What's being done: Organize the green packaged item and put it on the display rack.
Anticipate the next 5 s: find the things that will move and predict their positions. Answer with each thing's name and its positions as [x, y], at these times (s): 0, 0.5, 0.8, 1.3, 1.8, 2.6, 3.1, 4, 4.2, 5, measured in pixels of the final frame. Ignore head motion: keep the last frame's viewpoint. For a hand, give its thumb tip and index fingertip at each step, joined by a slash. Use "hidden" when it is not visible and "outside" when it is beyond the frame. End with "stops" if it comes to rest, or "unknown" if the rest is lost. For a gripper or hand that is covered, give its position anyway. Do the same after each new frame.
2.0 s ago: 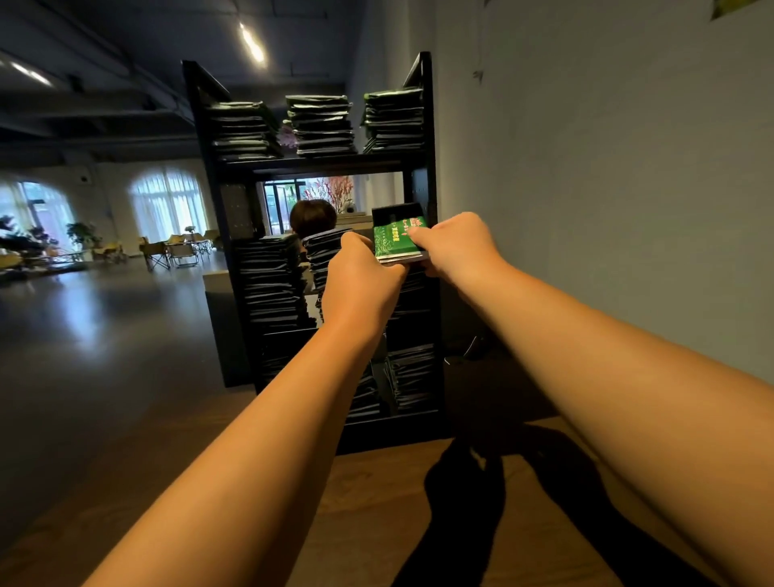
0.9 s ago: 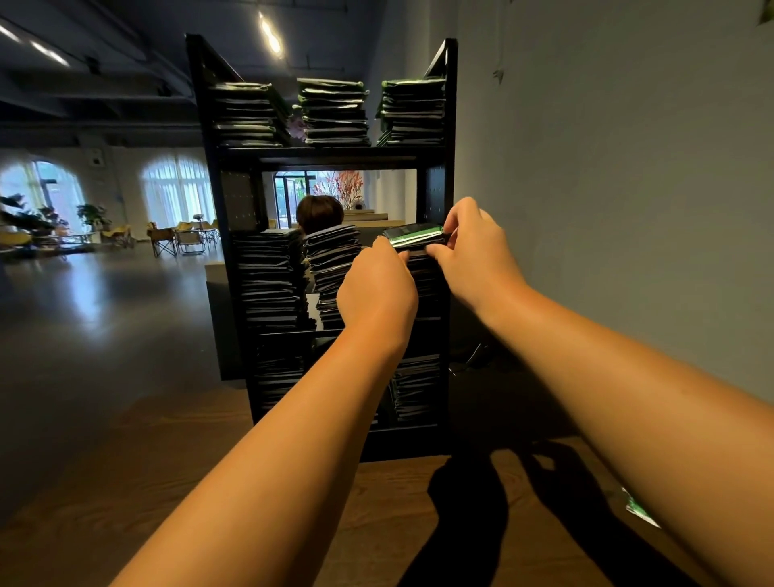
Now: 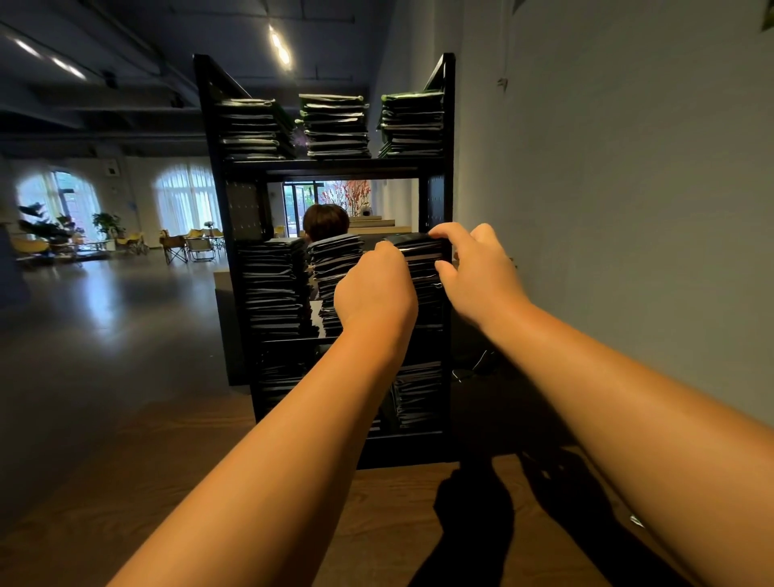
stack of green packets: hidden hidden [690, 530] [748, 538] [747, 521] [695, 545] [671, 539] [648, 475] [659, 465] [661, 512]
left hand: [392, 266]/[385, 264] [435, 308]/[431, 306] [542, 378]/[543, 378] [726, 511]/[644, 470] [758, 543]/[675, 480] [689, 548]/[619, 488] [646, 463]/[574, 454] [633, 473]/[616, 439] [632, 474]/[624, 442] [646, 504]/[606, 473]
right hand: [440, 257]/[433, 229] [489, 279]/[475, 251] [573, 337]/[553, 343] outside outside [710, 537]/[733, 515] [707, 522]/[721, 544] [644, 458]/[648, 448] [660, 481]/[646, 450] [728, 512]/[732, 482]

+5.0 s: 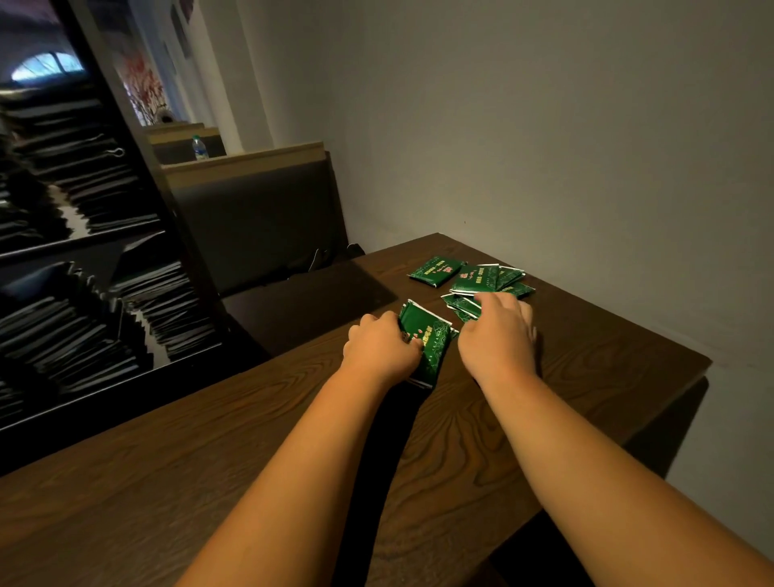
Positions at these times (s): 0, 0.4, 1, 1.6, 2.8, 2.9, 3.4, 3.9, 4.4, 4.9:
stack of green packets: [424, 340] [422, 349] [415, 333] [398, 334] [395, 290] [398, 293] [399, 302] [354, 308] [84, 272] outside
left hand: [421, 338]/[395, 324] [428, 345]/[400, 341] [416, 332]/[367, 325] [401, 333]/[363, 339] [389, 312]/[360, 263] [387, 321]/[365, 269] [385, 330]/[389, 281] [386, 363]/[345, 277] [189, 328]/[130, 245] outside
right hand: [477, 321]/[481, 297] [471, 332]/[461, 317] [447, 328]/[441, 326] [423, 318]/[420, 318] [404, 297]/[407, 287] [404, 302]/[406, 288] [404, 318]/[413, 297] [363, 321]/[370, 308] [161, 291]/[164, 282] outside

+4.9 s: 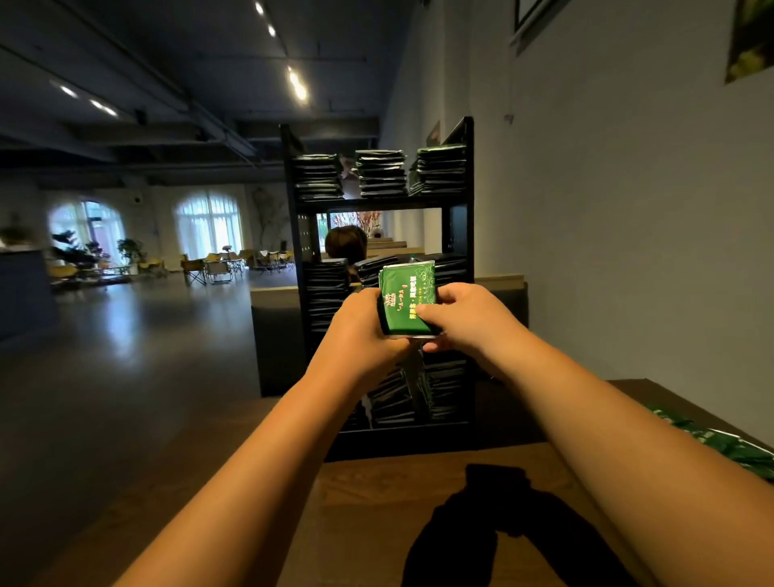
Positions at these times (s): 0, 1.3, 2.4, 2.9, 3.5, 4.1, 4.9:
stack of green packets: [408, 299] [324, 247] [333, 252] hidden hidden hidden hidden
stack of green packets: [662, 417] [662, 417] [662, 417] [662, 417] [661, 417] [656, 404] [677, 444]
stack of green packets: [723, 445] [723, 445] [723, 445] [723, 445] [702, 449] [703, 450] [710, 467]
left hand: [414, 338]/[413, 316] [312, 254]/[321, 248] [480, 281]/[475, 297] [617, 393]/[615, 398] [662, 416]/[627, 403] [657, 397]/[643, 406] [694, 444]/[679, 441]
right hand: [417, 310]/[415, 305] [340, 239]/[340, 243] [496, 253]/[487, 265] [709, 392]/[692, 399] [706, 437]/[753, 446] [704, 439]/[726, 437] [735, 451]/[716, 435]

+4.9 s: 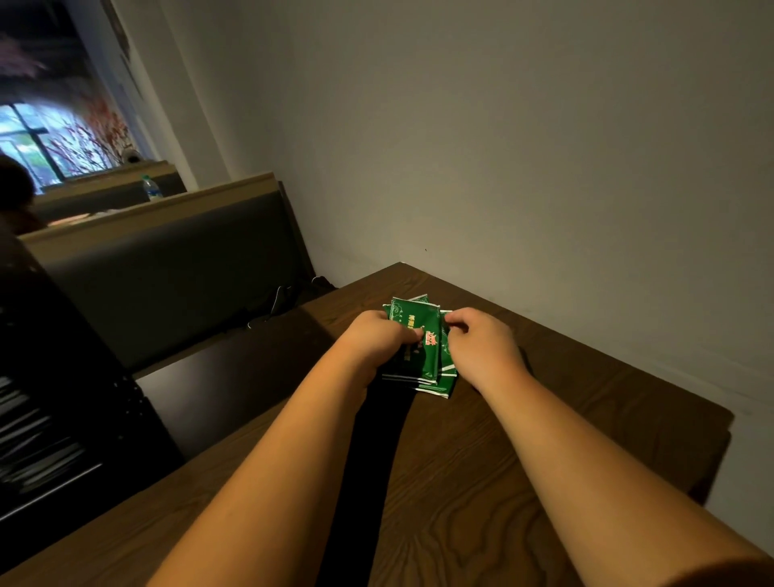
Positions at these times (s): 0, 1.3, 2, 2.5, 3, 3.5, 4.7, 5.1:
stack of green packets: [412, 340] [82, 509] outside outside outside outside outside outside
stack of green packets: [443, 373] [443, 373] [443, 373] [443, 373] [443, 373] [443, 373] [443, 373] [422, 358]
left hand: [424, 338]/[413, 337] [98, 564]/[71, 511] outside outside outside outside [358, 363]/[358, 355] [402, 332]/[392, 351]
right hand: [461, 326]/[446, 314] [112, 517]/[123, 494] outside outside outside outside [451, 335]/[453, 349] [440, 342]/[445, 352]

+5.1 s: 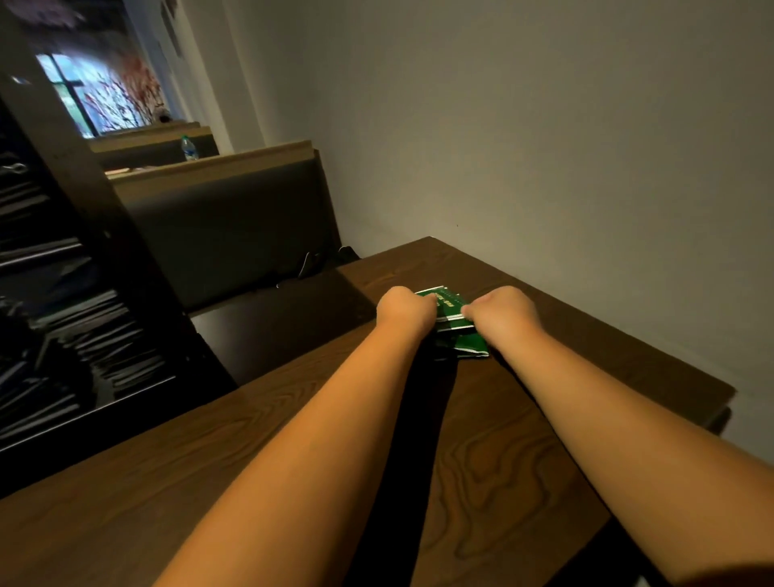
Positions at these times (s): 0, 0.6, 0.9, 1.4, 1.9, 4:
stack of green packets: [451, 321] [382, 321] [299, 322] [271, 391] [101, 351] outside
left hand: [434, 296]/[423, 313] [373, 331]/[372, 326] [286, 347]/[273, 286] [264, 406]/[247, 351] [153, 410]/[113, 325] outside
right hand: [468, 309]/[471, 319] [396, 315]/[395, 314] [318, 330]/[314, 313] [278, 404]/[283, 375] [155, 353]/[152, 336] outside

